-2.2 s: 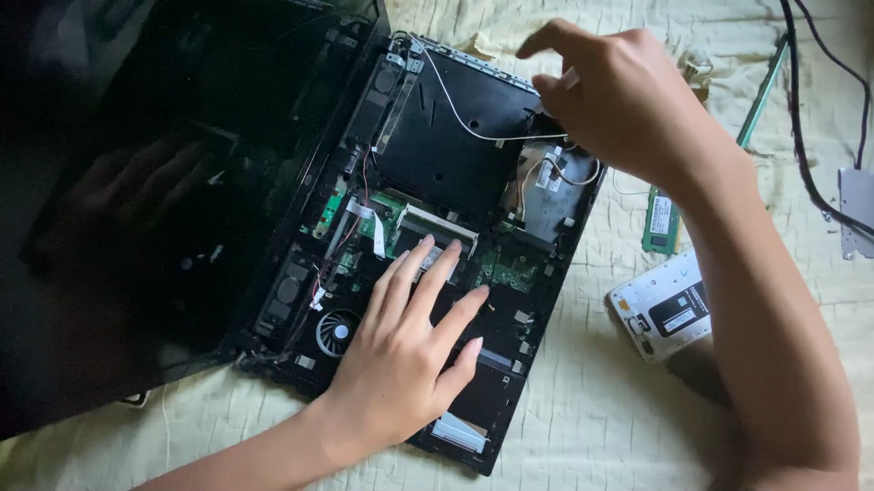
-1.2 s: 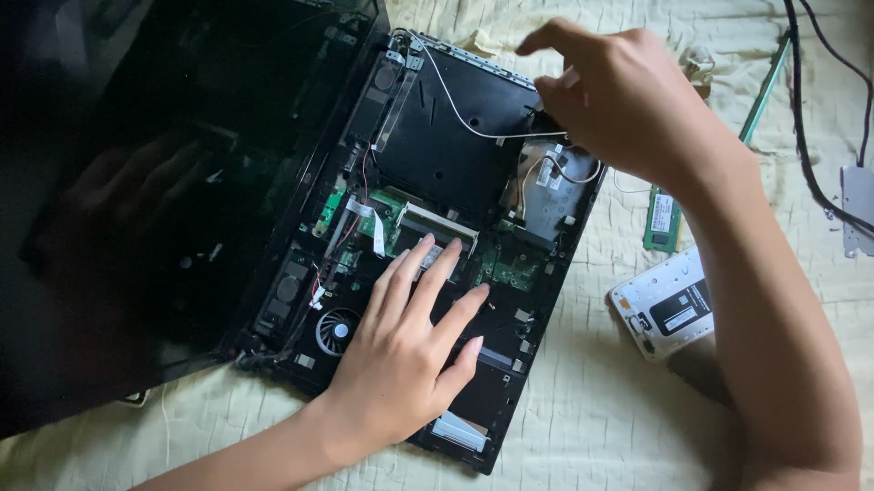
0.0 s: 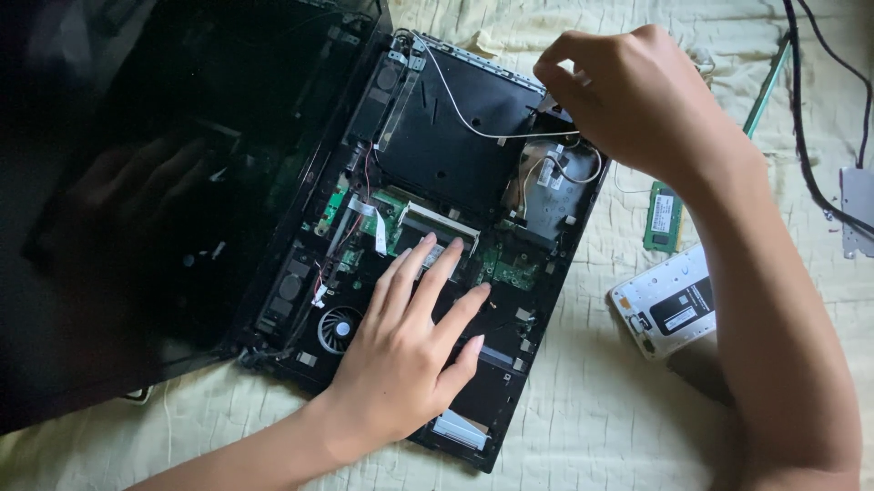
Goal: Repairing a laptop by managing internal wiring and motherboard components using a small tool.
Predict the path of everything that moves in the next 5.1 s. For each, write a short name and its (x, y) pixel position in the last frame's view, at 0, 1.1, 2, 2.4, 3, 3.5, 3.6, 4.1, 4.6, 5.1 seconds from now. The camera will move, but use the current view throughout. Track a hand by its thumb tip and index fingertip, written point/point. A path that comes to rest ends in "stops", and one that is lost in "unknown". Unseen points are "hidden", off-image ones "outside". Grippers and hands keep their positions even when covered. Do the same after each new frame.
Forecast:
small silver screwdriver: (550, 98) (571, 84) stops
right hand: (548, 64)/(546, 71) (535, 82)/(531, 56) (542, 69)/(533, 58) (543, 87)/(528, 54) (535, 82)/(530, 60) (533, 74)/(529, 58) (539, 78)/(529, 58) (537, 70)/(538, 74) stops

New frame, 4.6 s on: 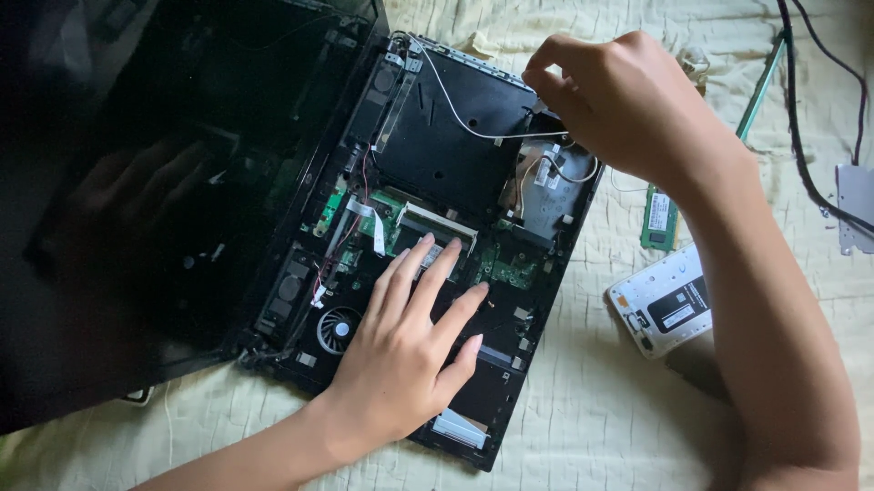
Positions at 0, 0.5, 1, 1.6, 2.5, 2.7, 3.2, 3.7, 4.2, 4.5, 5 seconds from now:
small silver screwdriver: (563, 82) (562, 84) (560, 86) (565, 84) (558, 87) (568, 84) (564, 85) (559, 86) (569, 85) (558, 84) (578, 70)
right hand: (538, 72)/(539, 82) (538, 73)/(537, 79) (552, 90)/(519, 52) (531, 70)/(530, 72) (549, 93)/(519, 47) (536, 83)/(530, 64) (544, 85)/(523, 52) (552, 92)/(516, 52) (535, 78)/(528, 56) (546, 96)/(516, 41) (574, 65)/(545, 39)

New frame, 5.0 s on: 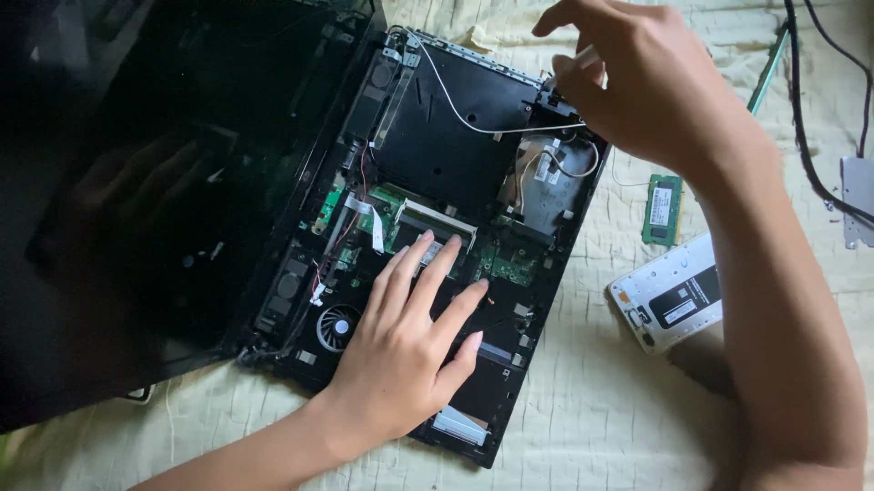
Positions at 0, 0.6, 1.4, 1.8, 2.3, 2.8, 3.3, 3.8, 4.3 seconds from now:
small silver screwdriver: (576, 63) (572, 68) (576, 66) (583, 70) (513, 155) (506, 174) (509, 178) (509, 198) (506, 185)
right hand: (572, 57)/(543, 31) (534, 56)/(542, 40) (539, 65)/(543, 39) (550, 65)/(538, 47) (485, 166)/(484, 162) (477, 190)/(476, 177) (478, 188)/(478, 177) (482, 200)/(455, 152) (489, 201)/(468, 170)

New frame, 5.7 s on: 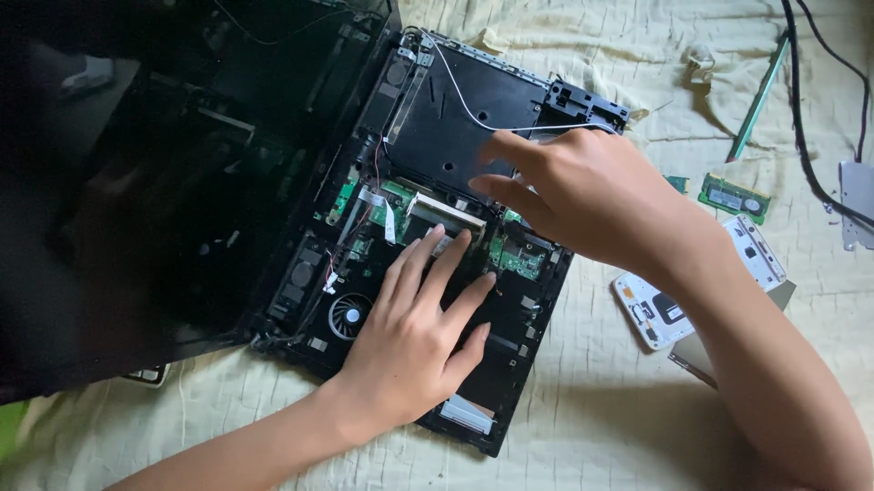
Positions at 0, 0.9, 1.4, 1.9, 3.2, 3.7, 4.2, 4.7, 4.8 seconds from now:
small silver screwdriver: (518, 180) hidden hidden (518, 204) (516, 205) (520, 202) (520, 199) hidden hidden
right hand: (481, 191)/(481, 165) (477, 187)/(492, 183) (500, 182)/(465, 169) (499, 200)/(461, 177) (498, 189)/(450, 162) (504, 195)/(456, 156) (503, 197)/(461, 159) (490, 196)/(479, 177) (492, 195)/(482, 177)

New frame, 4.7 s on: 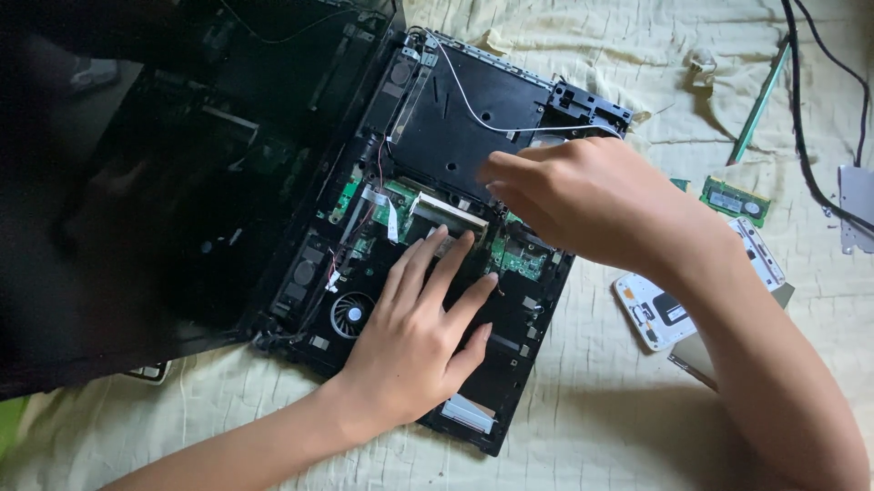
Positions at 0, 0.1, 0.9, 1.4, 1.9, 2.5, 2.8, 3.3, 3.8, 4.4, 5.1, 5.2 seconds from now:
small silver screwdriver: hidden hidden hidden hidden hidden (518, 172) (519, 173) (513, 188) (513, 175) (513, 174) (530, 189) (533, 192)
left hand: (490, 330)/(495, 280) (489, 330)/(495, 280) (490, 328)/(495, 280) (488, 330)/(494, 281) (490, 329)/(493, 280) (490, 328)/(495, 280) (491, 327)/(494, 281) (490, 328)/(493, 281) (490, 329)/(494, 275) (489, 326)/(489, 265) stops
right hand: (493, 197)/(482, 178) (495, 196)/(486, 178) (494, 194)/(486, 177) (491, 192)/(497, 183) (494, 185)/(504, 184) (492, 176)/(503, 158) (481, 182)/(499, 150) (503, 201)/(491, 200) (481, 187)/(502, 188) (487, 173)/(500, 180) (495, 190)/(494, 180) (508, 187)/(477, 166)

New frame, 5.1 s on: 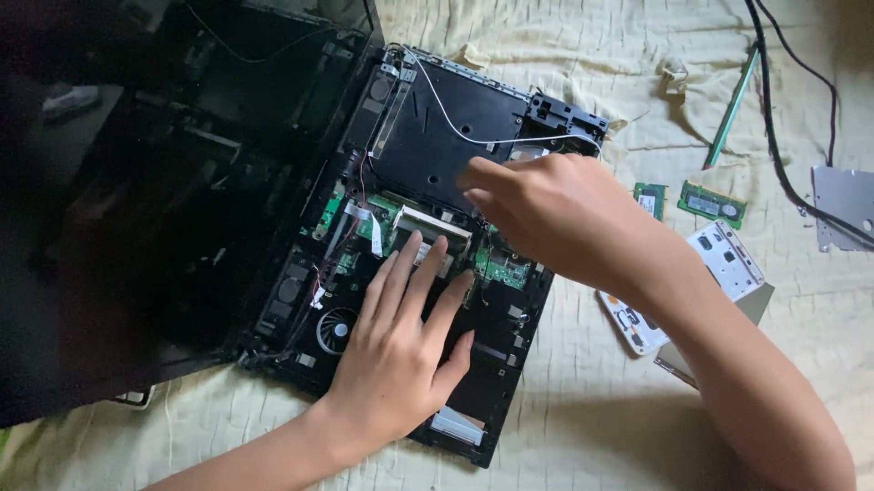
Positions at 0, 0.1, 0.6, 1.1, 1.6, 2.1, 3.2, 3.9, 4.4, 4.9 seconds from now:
small silver screwdriver: (509, 201) (511, 203) (524, 215) (577, 230) (569, 253) (564, 269) hidden hidden hidden hidden
left hand: (474, 333)/(472, 272) (475, 335)/(473, 272) (473, 335)/(480, 265) (471, 334)/(475, 268) (471, 334)/(475, 268) (475, 333)/(474, 270) (477, 343)/(495, 288) (477, 343)/(482, 288) stops
right hand: (475, 202)/(474, 192) (487, 199)/(456, 179) (522, 234)/(503, 209) (571, 258)/(551, 222) (563, 279)/(544, 246) (561, 296)/(540, 259) (529, 287)/(511, 252) stops

